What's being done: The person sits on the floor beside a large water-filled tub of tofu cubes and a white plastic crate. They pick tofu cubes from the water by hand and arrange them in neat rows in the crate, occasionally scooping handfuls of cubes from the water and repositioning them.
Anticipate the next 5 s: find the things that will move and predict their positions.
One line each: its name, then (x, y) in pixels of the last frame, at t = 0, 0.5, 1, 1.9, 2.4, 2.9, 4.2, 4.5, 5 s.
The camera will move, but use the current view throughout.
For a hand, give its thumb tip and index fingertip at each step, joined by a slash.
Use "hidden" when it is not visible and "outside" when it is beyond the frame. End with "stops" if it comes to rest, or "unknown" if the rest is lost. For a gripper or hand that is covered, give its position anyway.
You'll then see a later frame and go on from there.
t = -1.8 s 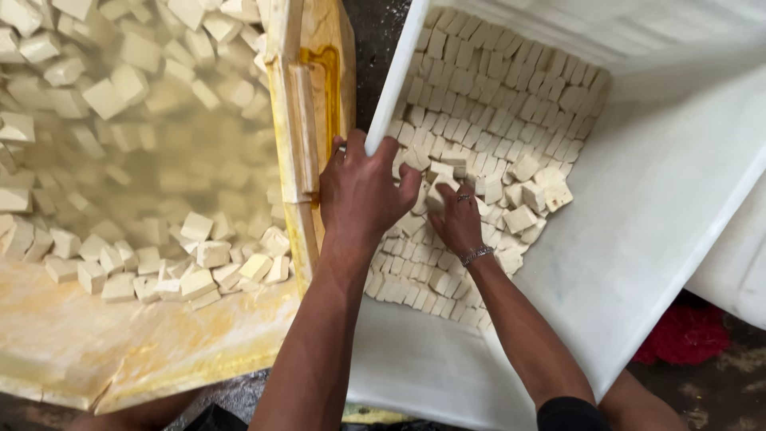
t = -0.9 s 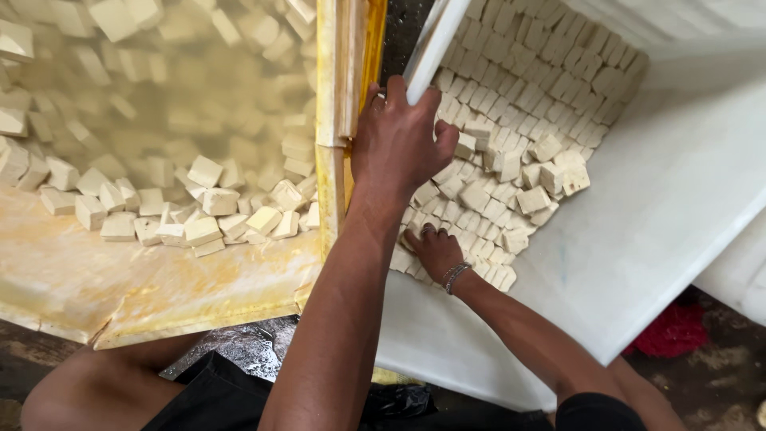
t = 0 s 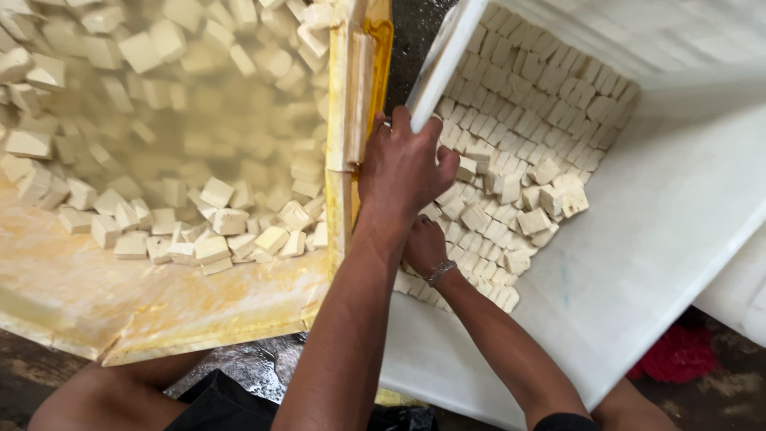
right hand: (396, 234)/(398, 227) (429, 200)/(438, 169) (473, 221)/(480, 203) (445, 207)/(463, 173) (419, 229)/(416, 199) (423, 219)/(440, 175) (368, 259)/(367, 235) (362, 266)/(368, 234) (381, 224)/(394, 216)

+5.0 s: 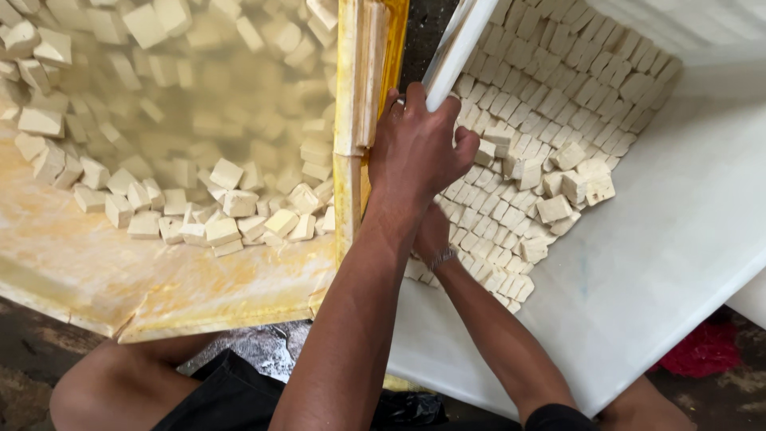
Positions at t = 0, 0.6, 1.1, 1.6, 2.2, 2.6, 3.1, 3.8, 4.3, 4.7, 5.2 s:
left hand: (460, 133)/(451, 115) (464, 132)/(454, 118) (464, 130)/(453, 114) (460, 129)/(453, 113) (462, 207)/(453, 182) (412, 198)/(385, 175) (428, 219)/(404, 198) (421, 222)/(401, 203) (408, 235)/(400, 205) (466, 148)/(478, 121) (435, 131)/(445, 94)
right hand: (393, 208)/(407, 200) (486, 184)/(509, 186) (436, 162)/(446, 160) (410, 203)/(400, 184) (447, 210)/(447, 199) (412, 191)/(421, 176) (387, 178)/(389, 160) (412, 190)/(409, 178) (498, 226)/(496, 207) (431, 232)/(434, 215) (375, 233)/(389, 223)

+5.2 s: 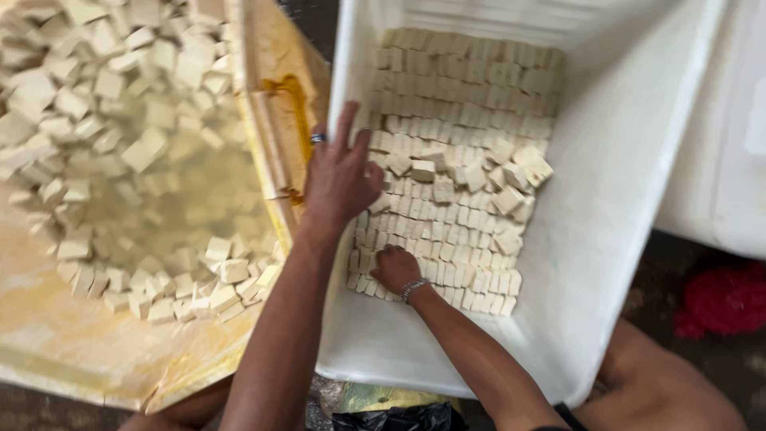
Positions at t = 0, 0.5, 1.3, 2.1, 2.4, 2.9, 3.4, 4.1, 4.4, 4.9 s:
small stack of tofu cubes: (507, 200) (507, 200) (507, 200) (507, 200) (507, 200) (472, 212) (435, 210) (489, 202) (517, 218) (526, 219)
left hand: (367, 165)/(365, 135) (362, 151)/(341, 91) (368, 158)/(342, 91) (368, 157)/(343, 90) (371, 156)/(341, 87) stops
right hand: (365, 270)/(377, 258) (426, 220)/(425, 217) (521, 207)/(534, 192) (512, 204)/(534, 193) (507, 199)/(534, 192) (468, 222)/(487, 206) (432, 225)/(446, 204) (483, 214)/(511, 191) (511, 231)/(541, 212) (513, 224)/(546, 210)

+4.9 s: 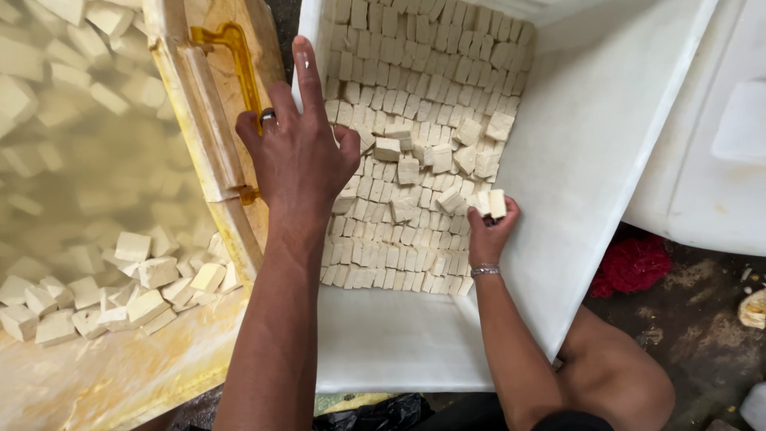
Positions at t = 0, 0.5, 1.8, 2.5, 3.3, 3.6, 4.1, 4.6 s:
small stack of tofu cubes: (491, 204) (449, 194) (454, 226) (442, 249) stops
small stack of tofu cubes: (485, 164) (485, 164) (485, 164) (485, 164) (482, 159) (477, 160) (479, 150) (465, 120)
left hand: (335, 130)/(297, 40) (330, 131)/(293, 40) (336, 130)/(299, 38) (336, 126)/(295, 38) (326, 132)/(282, 42) (321, 133)/(277, 44) (317, 135)/(269, 43) (322, 134)/(276, 43)
right hand: (471, 204)/(502, 191) (437, 204)/(448, 182) (472, 243)/(448, 212) (437, 254)/(441, 241) (469, 169)/(486, 158) (469, 173)/(483, 155) (464, 159)/(482, 147) (450, 145)/(463, 113)

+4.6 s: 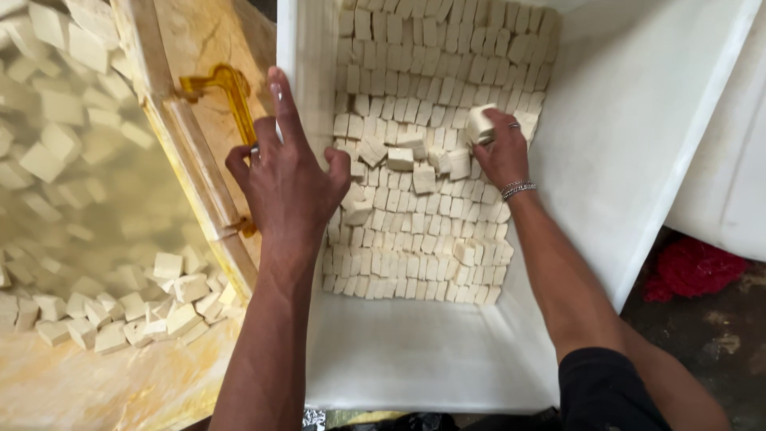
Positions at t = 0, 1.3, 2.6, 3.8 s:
small stack of tofu cubes: (481, 123) (427, 239) (419, 245) (414, 249)
right hand: (472, 147)/(484, 112) (453, 251)/(427, 227) (429, 253)/(432, 235) (474, 145)/(476, 155)

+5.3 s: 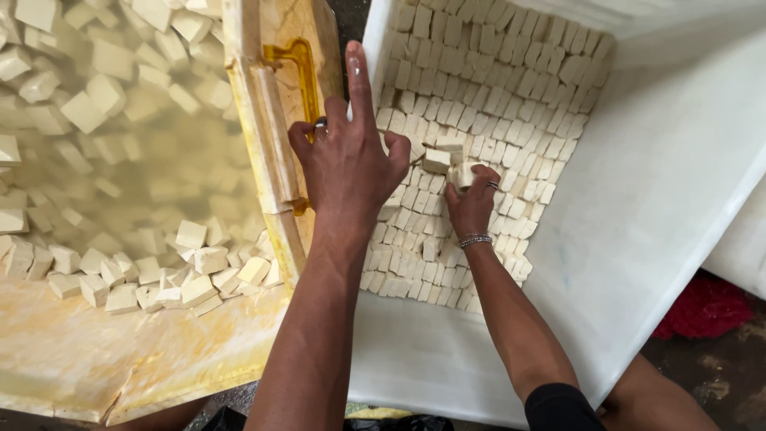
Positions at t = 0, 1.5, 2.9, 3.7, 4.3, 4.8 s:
white tofu cube: (437, 160) (428, 186) (396, 241) hidden hidden hidden
right hand: (448, 180)/(476, 161) (439, 203)/(426, 189) (421, 258)/(389, 233) (395, 227)/(398, 215) (422, 212)/(425, 203) (439, 169)/(449, 154)

